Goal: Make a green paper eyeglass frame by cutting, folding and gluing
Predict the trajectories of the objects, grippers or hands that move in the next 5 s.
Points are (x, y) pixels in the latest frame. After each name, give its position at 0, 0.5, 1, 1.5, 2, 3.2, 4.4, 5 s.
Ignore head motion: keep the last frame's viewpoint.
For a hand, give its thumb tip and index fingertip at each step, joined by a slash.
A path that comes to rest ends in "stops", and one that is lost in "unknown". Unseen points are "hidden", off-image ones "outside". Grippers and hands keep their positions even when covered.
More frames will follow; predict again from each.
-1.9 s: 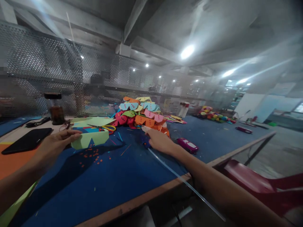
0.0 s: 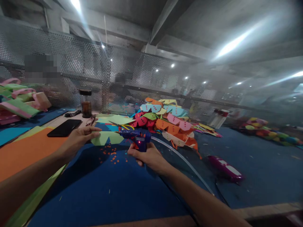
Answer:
blue hot glue gun: (138, 137) (138, 141) (136, 144) (135, 145) stops
right hand: (127, 150)/(130, 150) (127, 154)/(131, 153) (129, 152)/(134, 156) (129, 152)/(138, 157) (129, 153)/(137, 156) (130, 152)/(139, 155) stops

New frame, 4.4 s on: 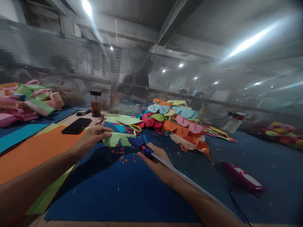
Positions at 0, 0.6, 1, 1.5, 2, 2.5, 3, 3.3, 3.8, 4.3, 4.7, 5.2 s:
light green paper eyeglass frame: (119, 139) (119, 139) (118, 139) (117, 136) (118, 138) (116, 134) (113, 131) (113, 132) (113, 132) (114, 134) (116, 136) (117, 137)
left hand: (114, 133)/(113, 132) (114, 134)/(113, 132) (114, 133)/(113, 131) (112, 132)/(110, 130) (113, 133)/(112, 132) (111, 131)/(109, 129) (107, 128)/(106, 126) (108, 129)/(106, 127) (107, 129)/(106, 127) (109, 130)/(108, 129) (112, 132)/(111, 130) (112, 133)/(111, 131)
right hand: (139, 153)/(149, 157) (140, 152)/(149, 157) (140, 151)/(149, 157) (139, 152)/(144, 156) (138, 153)/(145, 156) (137, 153)/(146, 157) (136, 156)/(142, 158) (134, 156)/(139, 157) (134, 156)/(139, 158) (135, 153)/(141, 154) (136, 149)/(143, 156) (137, 149)/(141, 153)

